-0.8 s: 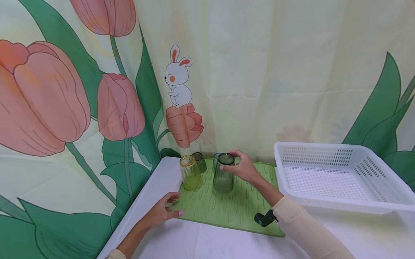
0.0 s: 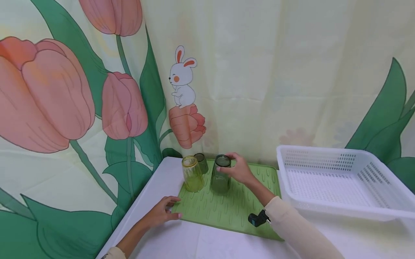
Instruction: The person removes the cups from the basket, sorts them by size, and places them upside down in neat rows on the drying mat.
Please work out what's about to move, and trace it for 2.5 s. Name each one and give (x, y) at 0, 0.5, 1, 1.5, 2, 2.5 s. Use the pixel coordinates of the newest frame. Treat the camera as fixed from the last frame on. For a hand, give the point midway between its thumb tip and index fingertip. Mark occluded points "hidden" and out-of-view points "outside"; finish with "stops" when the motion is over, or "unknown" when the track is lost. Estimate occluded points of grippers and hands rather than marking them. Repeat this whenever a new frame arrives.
right hand: (223, 163) (221, 163) (219, 163) (219, 163) (224, 160) (239, 168)

